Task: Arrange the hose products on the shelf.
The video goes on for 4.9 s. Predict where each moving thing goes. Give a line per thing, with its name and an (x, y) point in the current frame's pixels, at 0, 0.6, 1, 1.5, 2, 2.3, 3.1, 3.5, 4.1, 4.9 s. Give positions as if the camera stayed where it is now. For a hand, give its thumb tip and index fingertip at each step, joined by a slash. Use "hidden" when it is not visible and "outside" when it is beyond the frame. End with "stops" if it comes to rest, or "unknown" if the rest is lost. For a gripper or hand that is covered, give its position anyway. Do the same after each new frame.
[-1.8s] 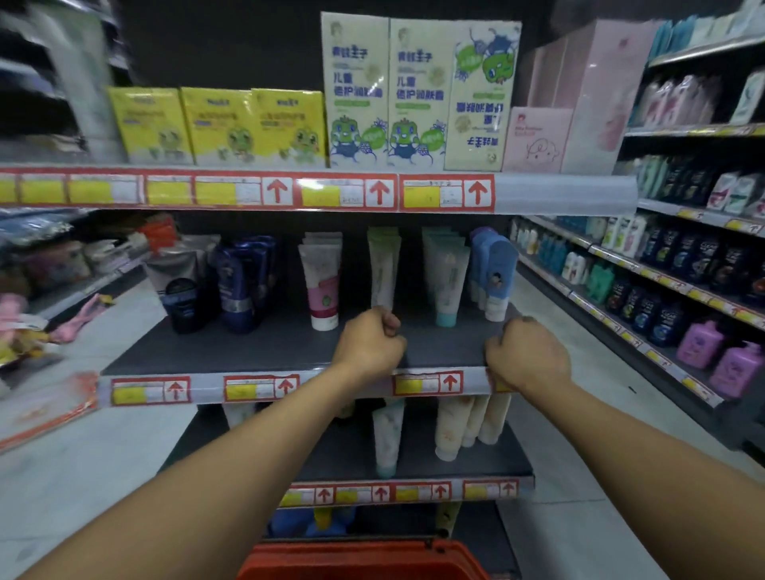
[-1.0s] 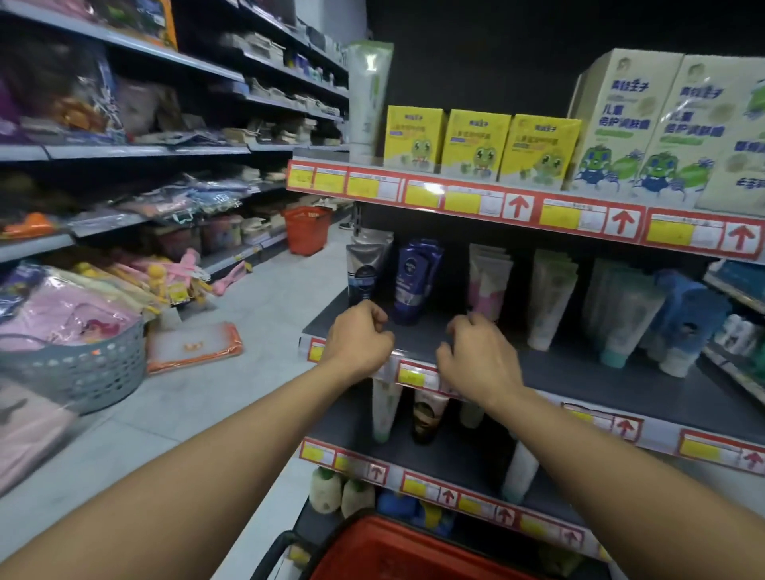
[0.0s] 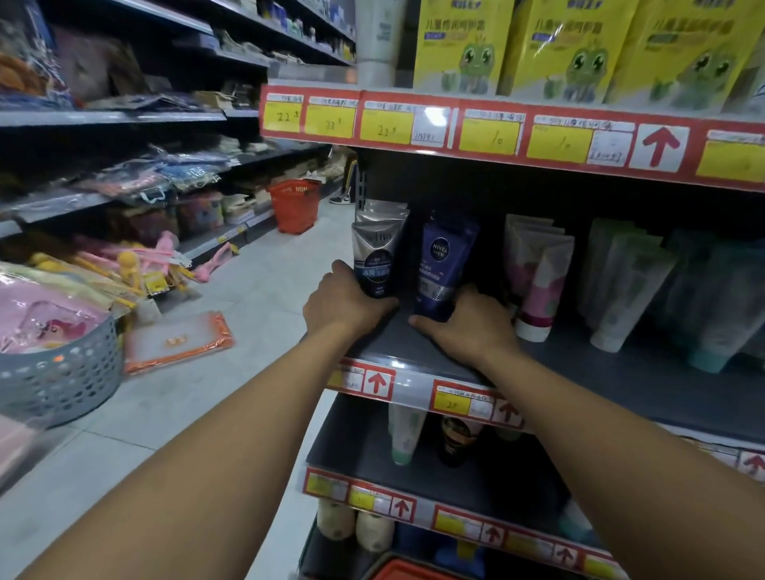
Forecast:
left hand: (402, 298)/(351, 277) (391, 301)/(356, 279) (390, 299)/(354, 278) (390, 297)/(353, 276) (377, 279)/(340, 253) (389, 301)/(383, 280) (551, 337)/(548, 309) (573, 336)/(515, 301) (562, 331)/(519, 311) (557, 330)/(515, 308)
right hand: (411, 315)/(444, 293) (417, 313)/(438, 299) (420, 313)/(441, 300) (421, 312)/(442, 300) (419, 323)/(441, 308) (449, 344)/(462, 312) (630, 350)/(644, 338) (603, 341)/(657, 324) (606, 340)/(622, 336) (607, 342)/(626, 337)

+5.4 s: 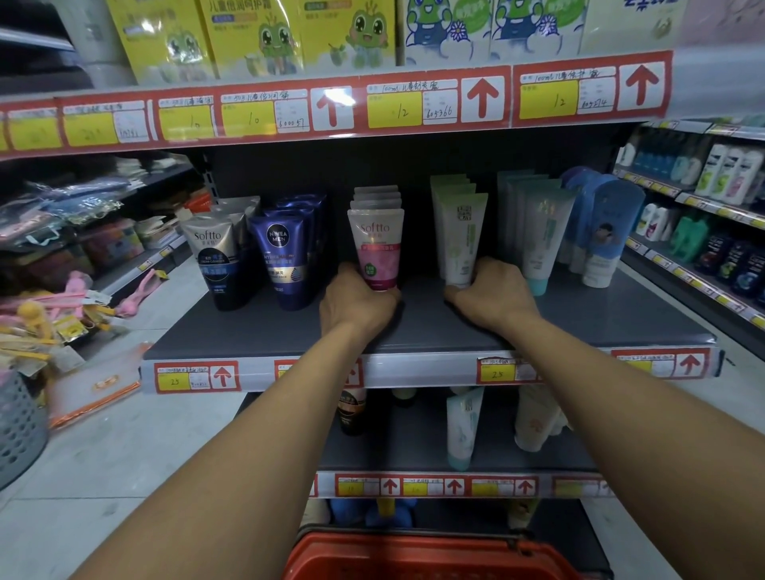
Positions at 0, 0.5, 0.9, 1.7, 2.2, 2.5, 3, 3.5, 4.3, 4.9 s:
left hand: (398, 285)/(368, 277) (397, 284)/(367, 278) (389, 278)/(348, 264) (449, 288)/(449, 273) (557, 296)/(533, 269) (563, 286)/(502, 252) (557, 283)/(513, 261) stops
right hand: (447, 287)/(466, 280) (446, 287)/(467, 280) (436, 281)/(470, 278) (562, 265)/(586, 285) (608, 285)/(621, 295) (587, 284)/(637, 260) (575, 275)/(618, 265) (586, 279)/(612, 269) stops

